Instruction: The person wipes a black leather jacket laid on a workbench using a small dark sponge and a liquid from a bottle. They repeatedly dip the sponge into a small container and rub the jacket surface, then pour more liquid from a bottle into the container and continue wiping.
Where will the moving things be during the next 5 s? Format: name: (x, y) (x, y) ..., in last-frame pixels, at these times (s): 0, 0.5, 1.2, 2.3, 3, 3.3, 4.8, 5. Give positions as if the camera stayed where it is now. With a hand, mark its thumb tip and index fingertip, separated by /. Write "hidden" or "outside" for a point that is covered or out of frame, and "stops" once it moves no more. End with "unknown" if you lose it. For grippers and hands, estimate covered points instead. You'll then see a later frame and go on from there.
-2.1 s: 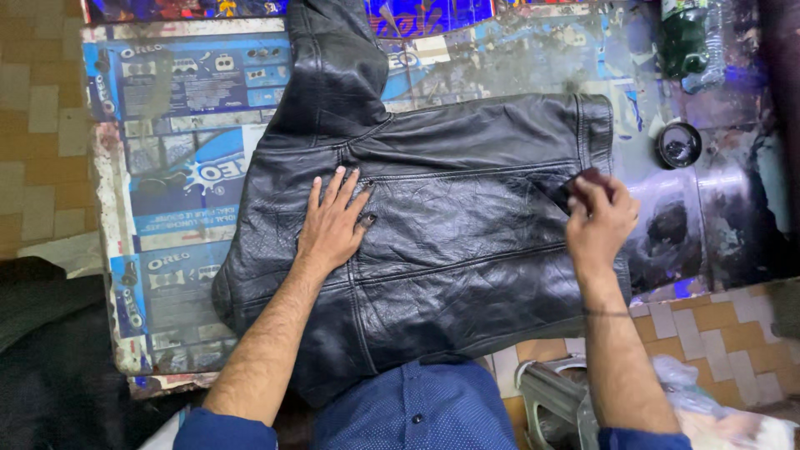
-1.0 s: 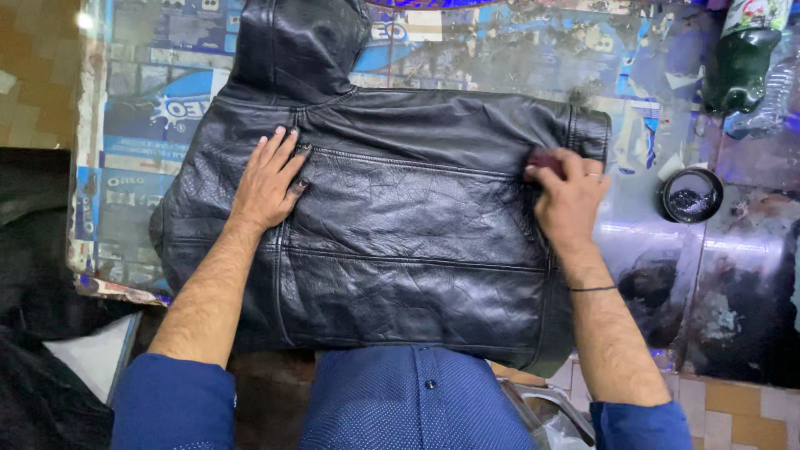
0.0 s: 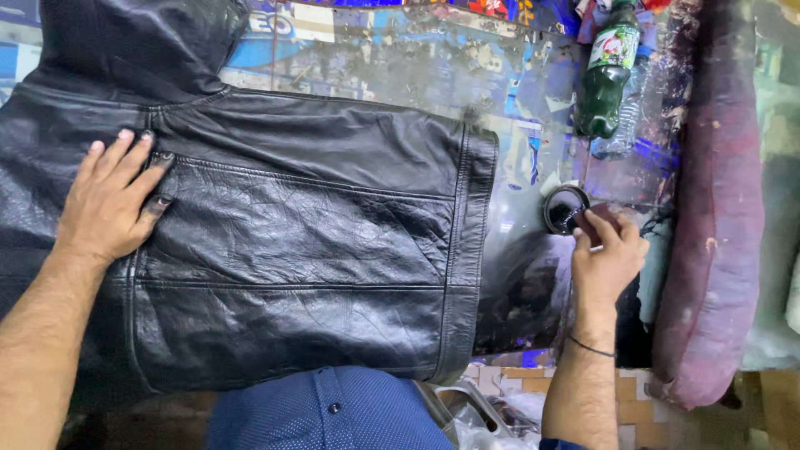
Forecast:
small dark maroon sponge: (598, 224) (552, 274) (554, 263) (445, 244) (419, 208) (446, 201) (348, 245) (401, 219)
left hand: (168, 202)/(166, 163) (173, 198)/(171, 160) (206, 186)/(199, 147) (251, 234)/(262, 183) (253, 243)/(265, 194) (252, 244)/(266, 194) (275, 302)/(295, 252) (273, 299)/(292, 251)
right hand: (575, 236)/(587, 220) (553, 282)/(561, 270) (554, 278)/(562, 262) (417, 256)/(415, 243) (429, 218)/(423, 207) (443, 217)/(441, 203) (363, 255)/(354, 244) (385, 236)/(377, 223)

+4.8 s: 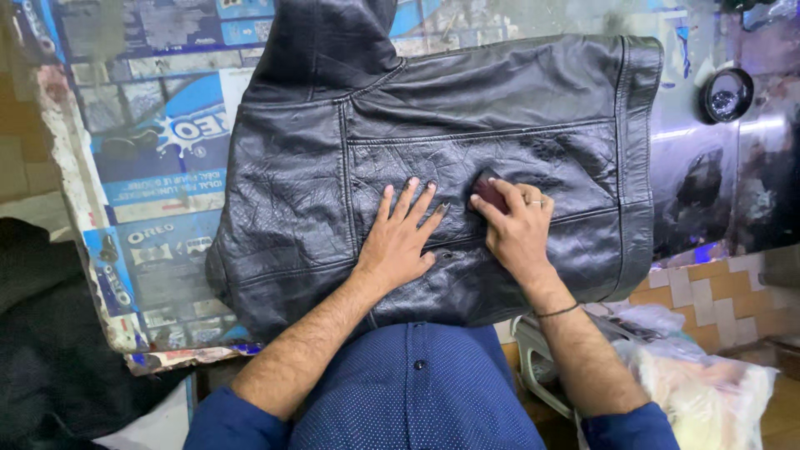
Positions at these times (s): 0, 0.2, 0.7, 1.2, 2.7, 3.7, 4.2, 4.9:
small dark maroon sponge: (490, 191) (537, 154) (520, 131) (495, 159) (552, 119) (553, 157) (576, 203) (548, 145)
left hand: (434, 259)/(441, 210) (434, 256)/(440, 209) (449, 210)/(451, 157) (439, 210)/(439, 157) (427, 212)/(425, 159) (423, 205)/(421, 153) (421, 205)/(412, 155) (405, 202)/(399, 161)
right hand: (506, 197)/(498, 189) (521, 175)/(513, 164) (506, 155)/(492, 148) (498, 177)/(483, 169) (523, 138)/(517, 127) (552, 183)/(543, 170) (555, 222)/(549, 208) (556, 163)/(546, 151)

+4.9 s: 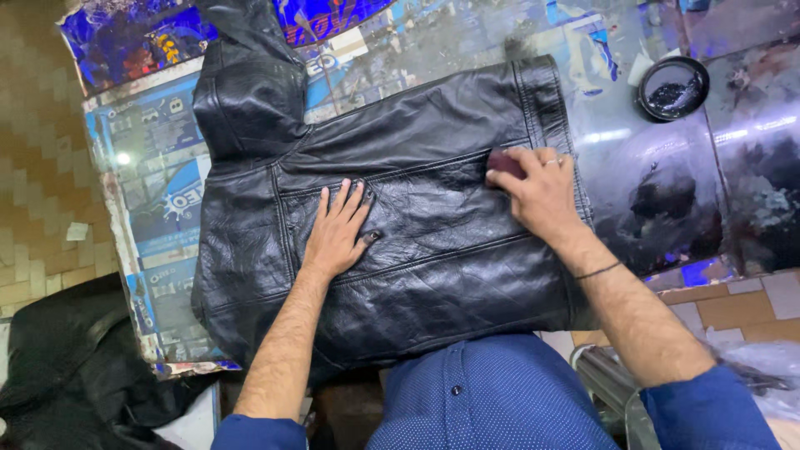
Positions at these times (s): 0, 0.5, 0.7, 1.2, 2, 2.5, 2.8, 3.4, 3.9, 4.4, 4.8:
small dark maroon sponge: (505, 166) (745, 106) (763, 95) (764, 109) (709, 157) (662, 175) (686, 200) (552, 233) (455, 224) (415, 231) (444, 180)
left hand: (377, 234)/(369, 198) (363, 235)/(351, 203) (357, 231)/(345, 200) (359, 226)/(346, 196) (366, 207)/(350, 183) (368, 211)/(354, 186) (378, 204)/(363, 181) (396, 209)/(378, 178) (382, 276)/(379, 224) (383, 284)/(380, 229) (383, 285)/(379, 229)
right hand: (520, 183)/(501, 173) (731, 128)/(756, 95) (741, 117)/(760, 91) (723, 138)/(740, 115) (718, 180)/(708, 169) (673, 196)/(669, 177) (688, 206)/(705, 179) (567, 242)/(579, 219) (452, 250)/(434, 240) (431, 229)/(419, 218) (422, 203)/(418, 189)

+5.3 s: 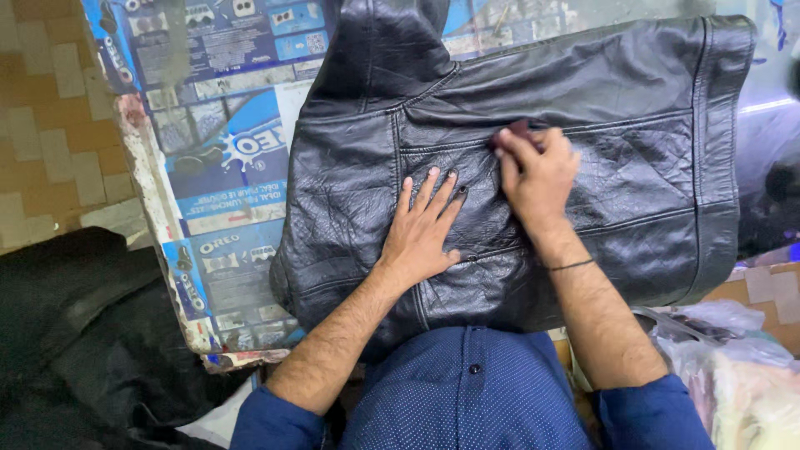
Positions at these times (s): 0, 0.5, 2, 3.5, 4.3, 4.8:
small dark maroon sponge: (518, 139) (523, 184) (513, 193) (494, 149) (491, 212) (466, 210)
left hand: (459, 257)/(460, 196) (453, 254)/(459, 197) (436, 269)/(442, 201) (427, 265)/(419, 197) (422, 274)/(420, 210) (422, 276)/(421, 207)
right hand: (497, 155)/(500, 138) (526, 193)/(530, 175) (481, 221)/(481, 208) (473, 173)/(478, 159) (462, 242)/(458, 231) (451, 236)/(447, 224)

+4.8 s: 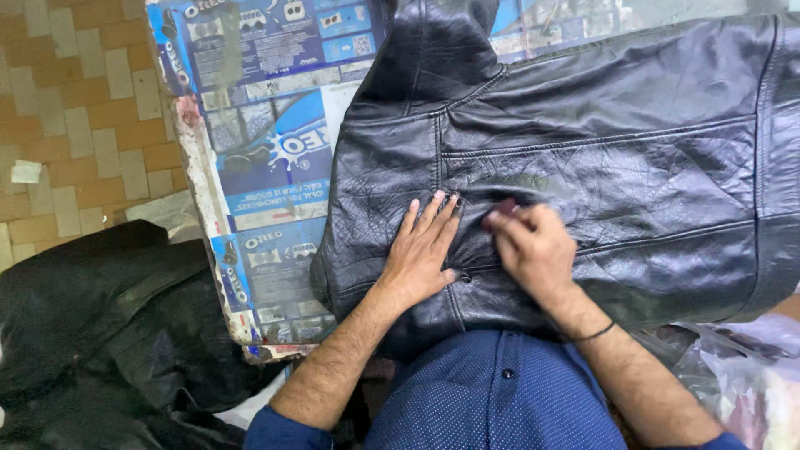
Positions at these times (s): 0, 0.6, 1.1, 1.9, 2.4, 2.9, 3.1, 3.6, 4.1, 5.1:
small dark maroon sponge: (502, 214) (531, 163) (474, 175) (456, 157) (460, 151) (470, 204) (468, 144) (466, 194) (465, 239) (524, 172)
left hand: (455, 278)/(456, 210) (452, 271)/(454, 212) (435, 221)/(427, 157) (425, 197)/(422, 149) (421, 188)/(421, 137) (465, 252)/(431, 204) (465, 274)/(426, 226) (467, 268)/(428, 218) (467, 267)/(429, 217) (469, 265)/(435, 220)
right hand: (486, 239)/(482, 228) (511, 184)/(513, 171) (481, 174)/(485, 159) (456, 171)/(453, 157) (485, 178)/(461, 178) (496, 197)/(471, 192) (485, 185)/(461, 181) (497, 211)/(470, 213) (495, 219)/(467, 224) (538, 199)/(516, 201)

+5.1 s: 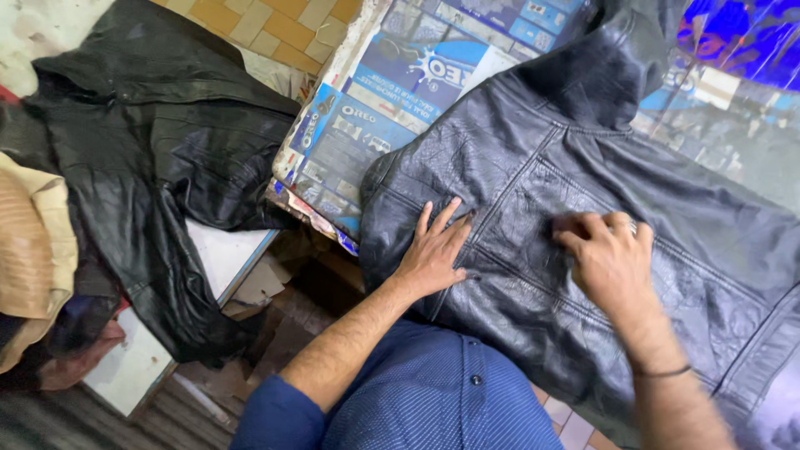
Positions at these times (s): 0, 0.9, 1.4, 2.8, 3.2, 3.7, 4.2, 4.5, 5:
small dark maroon sponge: (569, 229) (528, 216) (555, 189) (750, 368) (650, 355) (644, 340) (665, 380) (677, 390) (699, 397)
left hand: (465, 275)/(469, 219) (470, 287)/(480, 236) (476, 278)/(483, 230) (494, 211)/(515, 175) (445, 278)/(467, 231) (447, 276)/(470, 228) (439, 274)/(463, 225) (429, 269)/(452, 222) (422, 251)/(432, 206)
right hand: (562, 257)/(546, 246) (528, 230)/(513, 221) (563, 204)/(558, 185) (709, 366)/(720, 352) (622, 359)/(617, 342) (602, 342)/(613, 326) (642, 385)/(636, 364) (664, 400)/(663, 383) (691, 415)/(704, 404)

